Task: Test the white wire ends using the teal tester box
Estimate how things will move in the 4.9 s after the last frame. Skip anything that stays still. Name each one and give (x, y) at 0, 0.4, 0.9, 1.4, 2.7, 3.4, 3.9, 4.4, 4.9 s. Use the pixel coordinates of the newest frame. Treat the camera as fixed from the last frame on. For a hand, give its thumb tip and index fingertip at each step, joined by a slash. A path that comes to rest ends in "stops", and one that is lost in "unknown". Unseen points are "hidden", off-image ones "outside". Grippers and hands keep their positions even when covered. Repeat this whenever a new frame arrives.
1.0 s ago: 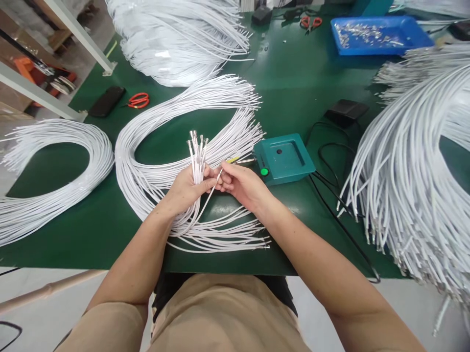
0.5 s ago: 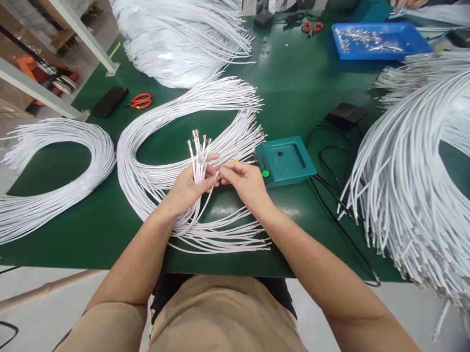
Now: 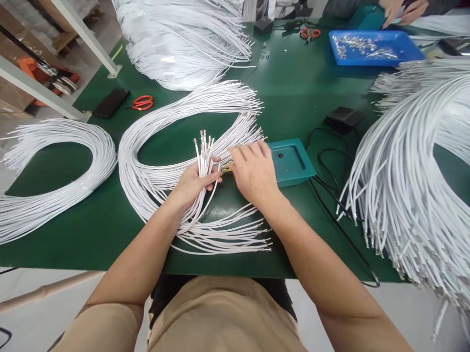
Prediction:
left hand: (223, 173)/(219, 160) (224, 172)/(219, 161) (224, 176)/(221, 165) (222, 175)/(216, 164) (224, 182)/(218, 173) (224, 180)/(212, 174) (229, 181)/(215, 177) (223, 178)/(215, 162) (223, 178)/(220, 163)
right hand: (234, 162)/(230, 158) (243, 166)/(238, 167) (240, 165)/(238, 169) (248, 155)/(246, 147) (218, 171)/(223, 173) (221, 168)/(223, 172) (226, 158)/(222, 170) (223, 163)/(222, 170) (223, 168)/(222, 176)

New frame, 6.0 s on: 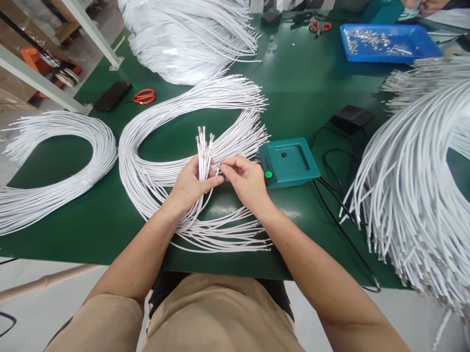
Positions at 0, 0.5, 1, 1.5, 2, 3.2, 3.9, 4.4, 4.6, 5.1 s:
left hand: (225, 179)/(213, 164) (225, 177)/(215, 159) (224, 177)/(221, 159) (224, 179)/(219, 163) (224, 173)/(219, 160) (221, 175)/(217, 159) (220, 174)/(216, 164) (226, 181)/(217, 176) (226, 178)/(216, 173) (231, 181)/(218, 177)
right hand: (222, 166)/(220, 170) (223, 162)/(220, 168) (222, 167)/(220, 170) (222, 167)/(222, 174) (245, 165)/(241, 165) (251, 156)/(250, 148) (212, 197)/(217, 206) (225, 165)/(228, 169) (226, 166)/(226, 170) (229, 160)/(228, 173)

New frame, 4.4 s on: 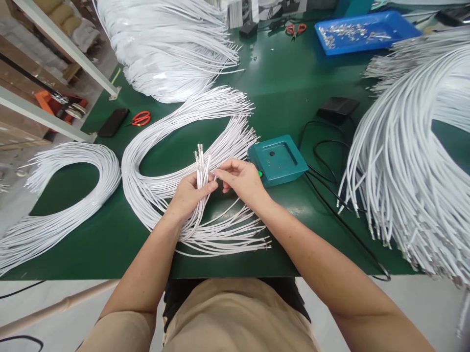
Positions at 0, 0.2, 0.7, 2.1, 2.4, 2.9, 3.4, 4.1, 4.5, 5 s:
left hand: (218, 185)/(211, 182) (217, 182)/(209, 178) (223, 184)/(211, 182) (217, 177)/(213, 166) (218, 177)/(214, 167) (220, 179)/(217, 169) (212, 178)/(209, 168) (214, 180)/(212, 167) stops
right hand: (214, 170)/(218, 174) (214, 171)/(216, 175) (217, 165)/(218, 177) (232, 165)/(231, 169) (236, 166)/(232, 169) (244, 156)/(244, 148) (201, 203)/(205, 207) (213, 177)/(211, 176) (221, 170)/(217, 174) (233, 166)/(230, 165)

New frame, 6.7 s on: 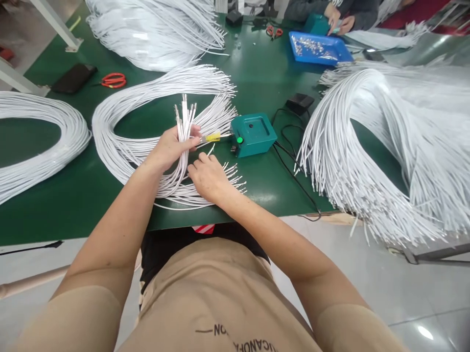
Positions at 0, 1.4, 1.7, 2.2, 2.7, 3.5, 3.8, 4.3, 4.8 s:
bunch of white wires: (184, 132) (177, 143) (183, 138) (187, 127) (188, 130) (191, 132) (186, 131) (191, 136) (192, 137)
left hand: (203, 142)/(200, 130) (200, 156)/(192, 153) (203, 152)/(196, 146) (208, 134)/(198, 133) (208, 137)/(197, 137) (209, 138)/(206, 129) (203, 134)/(202, 129) (209, 140)/(204, 132) (209, 143)/(203, 136)
right hand: (192, 171)/(193, 173) (199, 126)/(203, 135) (191, 143)/(200, 143) (203, 122)/(208, 128) (207, 118)/(214, 134) (205, 129)/(207, 135) (208, 131)/(206, 138) (223, 135)/(219, 135) (225, 134)/(220, 135)

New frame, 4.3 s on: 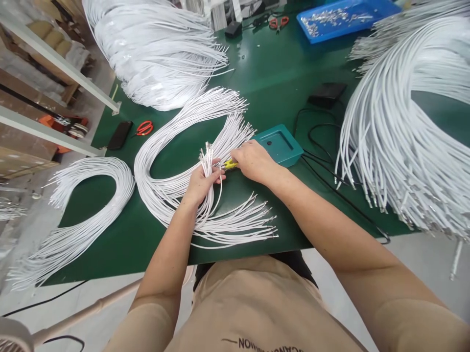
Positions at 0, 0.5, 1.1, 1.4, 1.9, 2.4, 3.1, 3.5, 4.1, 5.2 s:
bunch of white wires: (207, 168) (209, 169) (204, 169) (198, 171) (196, 173) (190, 175) (192, 173) (191, 171) (196, 172) (202, 171)
left hand: (223, 170)/(219, 160) (225, 172)/(219, 163) (220, 172)/(216, 162) (216, 176)/(211, 172) (212, 178)/(210, 166) (208, 190)/(205, 178) (211, 180)/(201, 177) (210, 172)/(198, 176) (216, 175)/(203, 178) (218, 173)/(217, 162)
right hand: (237, 160)/(234, 159) (239, 158)/(235, 159) (235, 157)/(233, 148) (200, 212)/(202, 212) (213, 226)/(207, 227) (199, 176)/(199, 175) (205, 174)/(209, 172) (200, 161)/(202, 165) (207, 158)/(219, 170) (221, 164)/(222, 164)

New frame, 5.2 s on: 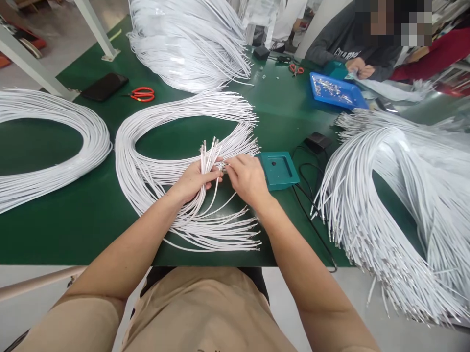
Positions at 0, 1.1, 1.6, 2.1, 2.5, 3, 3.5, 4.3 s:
left hand: (224, 174)/(222, 162) (223, 177)/(222, 171) (223, 176)/(219, 170) (222, 171)/(223, 174) (222, 171)/(216, 168) (226, 176)/(213, 172) stops
right hand: (228, 167)/(227, 166) (255, 161)/(258, 148) (209, 198)/(207, 201) (228, 173)/(227, 181) (223, 165)/(227, 172) (241, 151)/(234, 155) (227, 166)/(225, 168) (230, 164)/(225, 168)

